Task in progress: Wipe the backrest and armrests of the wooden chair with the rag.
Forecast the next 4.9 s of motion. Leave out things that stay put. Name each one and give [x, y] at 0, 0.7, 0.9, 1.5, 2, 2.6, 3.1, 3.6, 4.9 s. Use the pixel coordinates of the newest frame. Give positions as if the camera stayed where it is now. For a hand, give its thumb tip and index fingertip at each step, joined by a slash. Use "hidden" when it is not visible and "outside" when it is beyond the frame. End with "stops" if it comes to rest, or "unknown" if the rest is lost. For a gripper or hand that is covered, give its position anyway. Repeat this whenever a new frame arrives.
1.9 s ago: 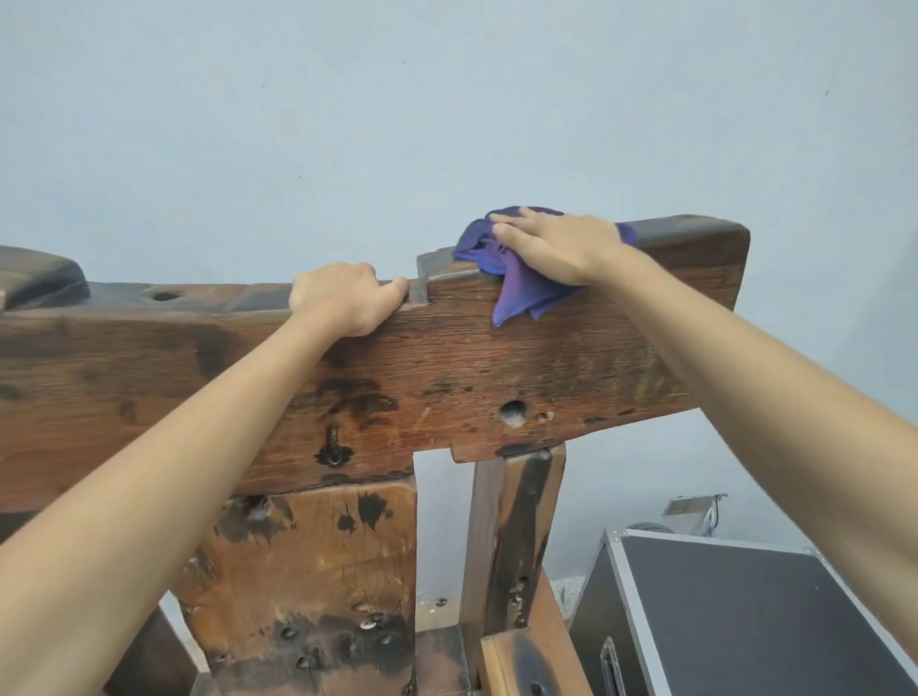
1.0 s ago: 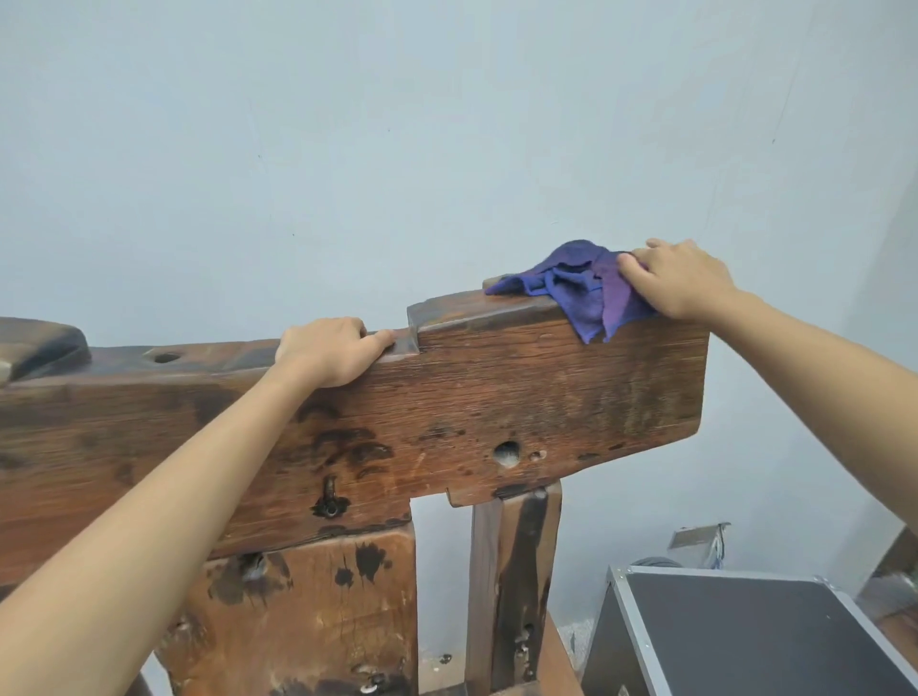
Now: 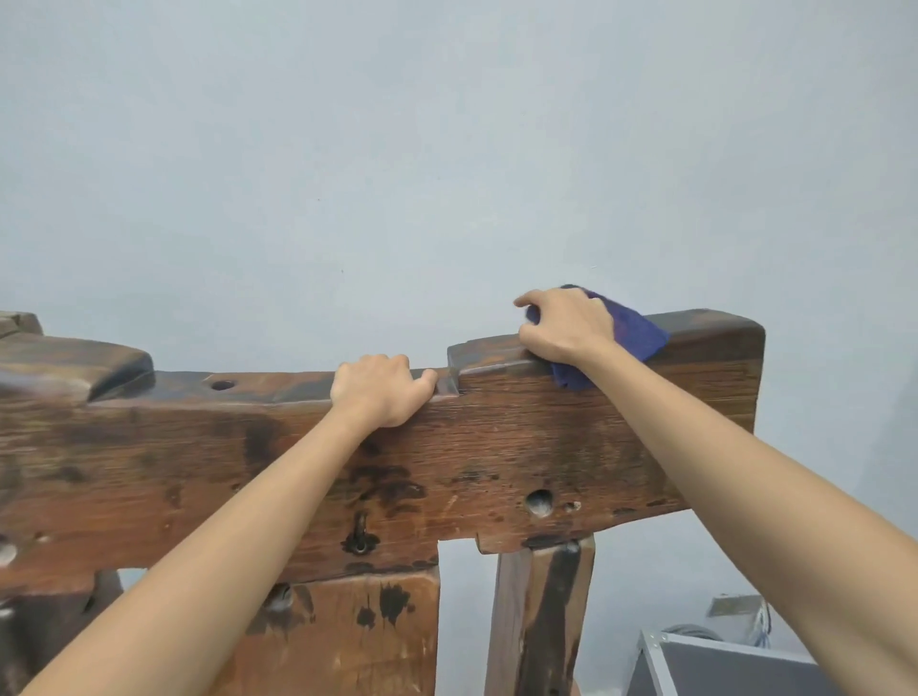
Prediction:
purple rag: [610, 333] [700, 330] [702, 340] [628, 482] [610, 448] [625, 356] [728, 309] [753, 478] [322, 368]
left hand: [426, 368]/[395, 387] [460, 347]/[449, 337] [493, 370]/[494, 335] [491, 543]/[518, 480] [512, 443]/[511, 384] [582, 354]/[542, 352] [568, 327]/[541, 331] [570, 327]/[540, 331] [199, 326]/[163, 374]
right hand: [530, 327]/[514, 301] [670, 299]/[664, 302] [651, 315]/[660, 294] [584, 487]/[610, 455] [583, 425]/[619, 408] [593, 326]/[587, 327] [717, 290]/[707, 304] [731, 420]/[720, 428] [342, 366]/[343, 388]

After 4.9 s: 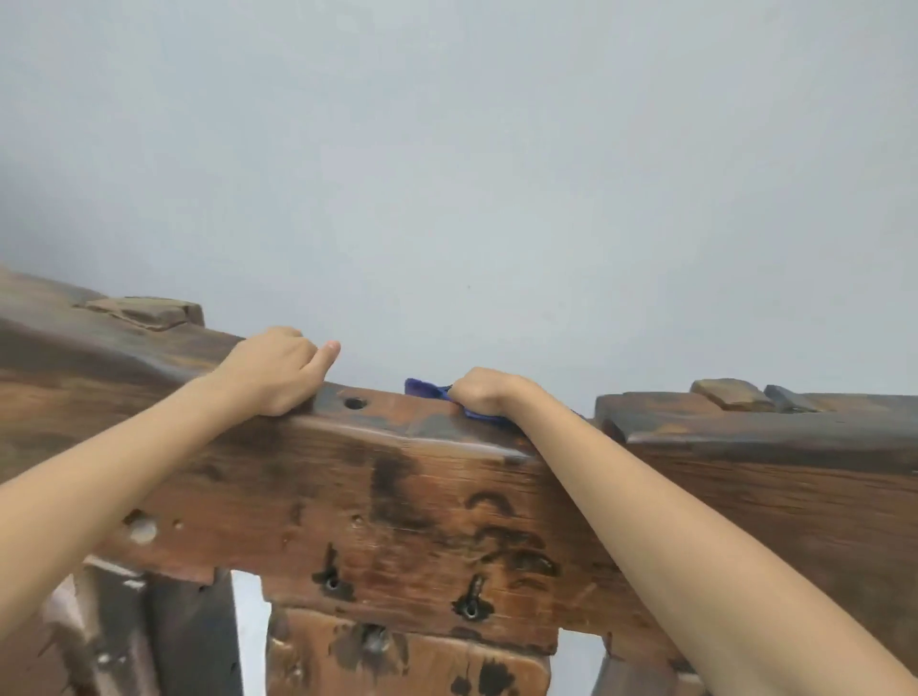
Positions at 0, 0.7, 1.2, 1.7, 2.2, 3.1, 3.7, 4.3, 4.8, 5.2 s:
purple rag: [448, 395] [210, 299] [379, 394] [664, 533] [809, 680] [874, 642] [632, 576] [842, 585] [847, 612] [480, 584]
left hand: [341, 338]/[301, 382] [203, 301]/[205, 321] [245, 326]/[238, 349] [525, 414]/[486, 422] [514, 415]/[485, 418] [513, 415]/[484, 420] [516, 416]/[485, 420] [512, 418]/[484, 418] [515, 421]/[495, 436] [217, 427]/[227, 389]
right hand: [469, 397]/[467, 420] [220, 317]/[196, 324] [388, 404]/[379, 412] [685, 575]/[652, 537] [728, 639]/[770, 654] [791, 622]/[849, 606] [536, 604]/[562, 541] [814, 623]/[817, 567] [779, 576]/[816, 573] [423, 613]/[418, 570]

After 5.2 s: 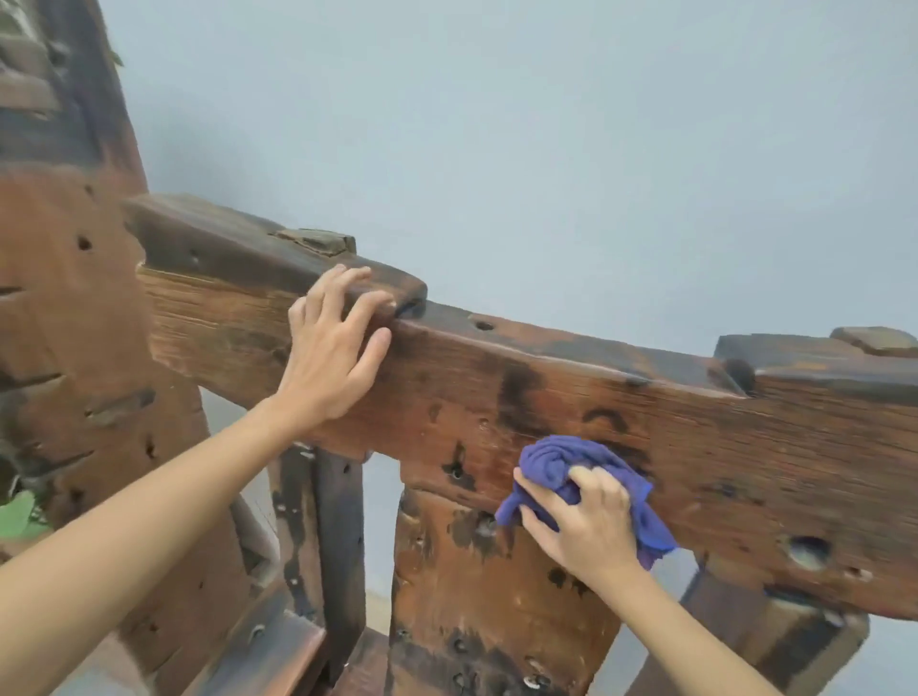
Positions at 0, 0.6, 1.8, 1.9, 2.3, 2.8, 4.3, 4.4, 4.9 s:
purple rag: [581, 488] [278, 336] [328, 279] [400, 309] [642, 358] [362, 302] [568, 329] [630, 342] [699, 330]
left hand: [380, 331]/[385, 302] [103, 243]/[123, 233] [275, 236]/[297, 232] [316, 251]/[341, 253] [344, 260]/[355, 272] [223, 236]/[245, 212] [546, 315]/[560, 314] [596, 330]/[609, 325] [674, 347]/[689, 336]
right hand: [530, 504]/[526, 470] [235, 376]/[202, 329] [300, 280]/[323, 248] [376, 288]/[398, 286] [643, 341]/[651, 362] [331, 309]/[338, 275] [571, 329]/[567, 339] [631, 344]/[631, 346] [698, 340]/[684, 317]

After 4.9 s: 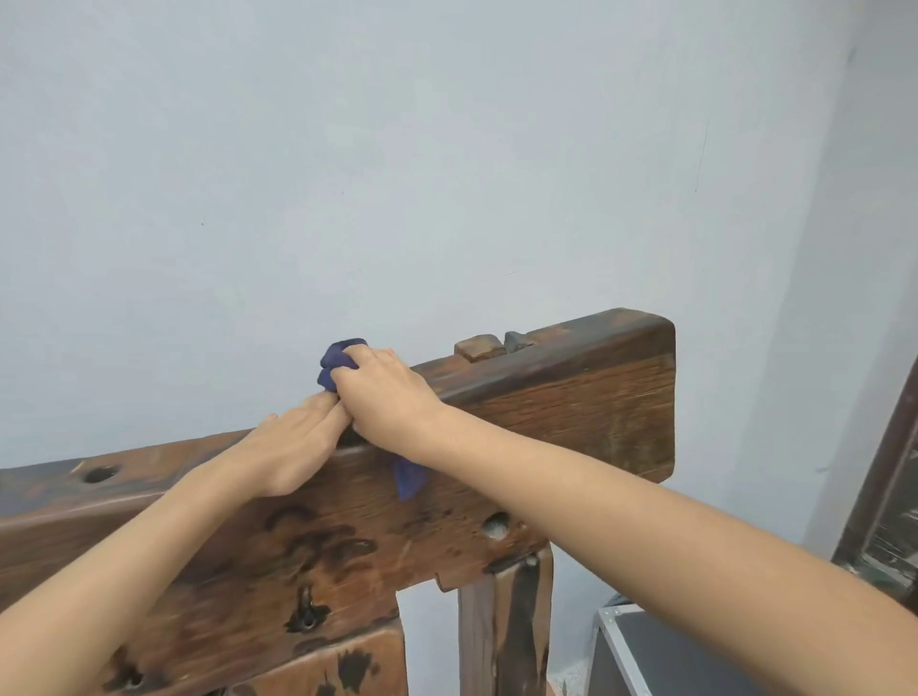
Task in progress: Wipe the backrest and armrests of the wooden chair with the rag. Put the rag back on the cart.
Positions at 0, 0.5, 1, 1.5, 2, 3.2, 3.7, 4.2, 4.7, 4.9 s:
purple rag: [359, 387] [622, 326] [427, 359] [576, 440] [503, 492] outside hidden hidden hidden hidden
left hand: [340, 413]/[357, 393] [375, 404]/[368, 393] [368, 387]/[361, 400] [389, 398]/[366, 412] [385, 400]/[357, 429] outside outside unknown
right hand: [359, 398]/[344, 379] [632, 308]/[620, 298] [433, 382]/[416, 355] [602, 457]/[566, 448] [453, 525]/[470, 485] outside unknown

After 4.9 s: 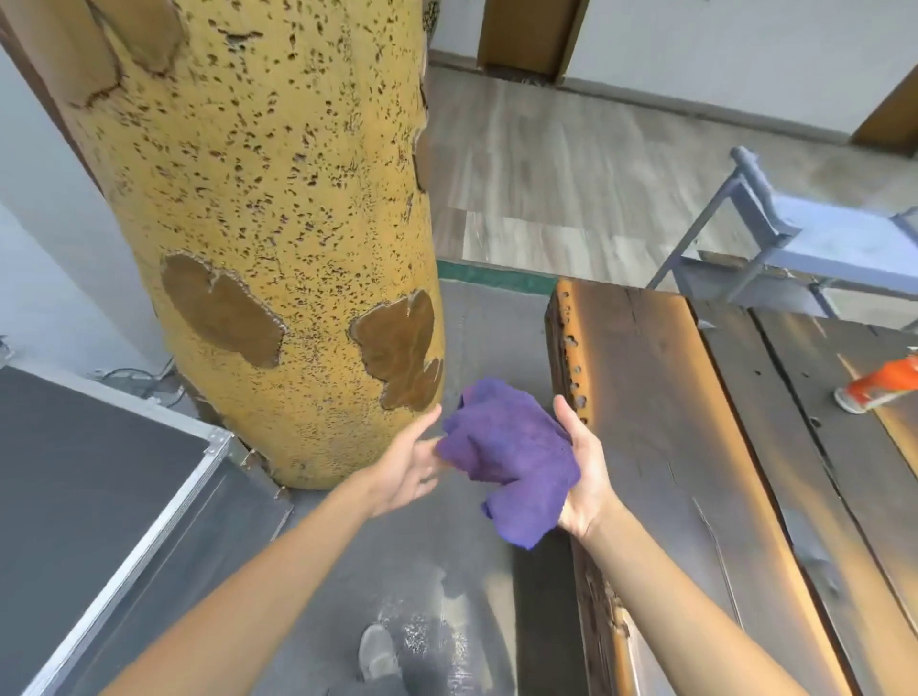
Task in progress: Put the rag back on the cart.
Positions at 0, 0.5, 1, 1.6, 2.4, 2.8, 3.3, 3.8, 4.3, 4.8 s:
purple rag: [512, 456] [559, 333] [629, 241] [645, 180] [696, 121] [750, 117] [815, 151] [833, 181] [801, 144] [759, 151]
left hand: [439, 413]/[478, 449] [554, 317]/[558, 302] [622, 231]/[630, 217] [647, 162]/[652, 164] [700, 111]/[711, 108] [760, 107]/[777, 103] [832, 148]/[853, 149] [856, 181]/[879, 188] [822, 144]/[827, 139] [769, 151]/[765, 154]
right hand: [550, 399]/[496, 410] [589, 308]/[570, 313] [653, 240]/[646, 243] [658, 179]/[657, 186] [703, 125]/[704, 129] [760, 116]/[762, 123] [817, 148]/[824, 155] [827, 174]/[831, 180] [790, 137]/[792, 137] [744, 143]/[743, 142]

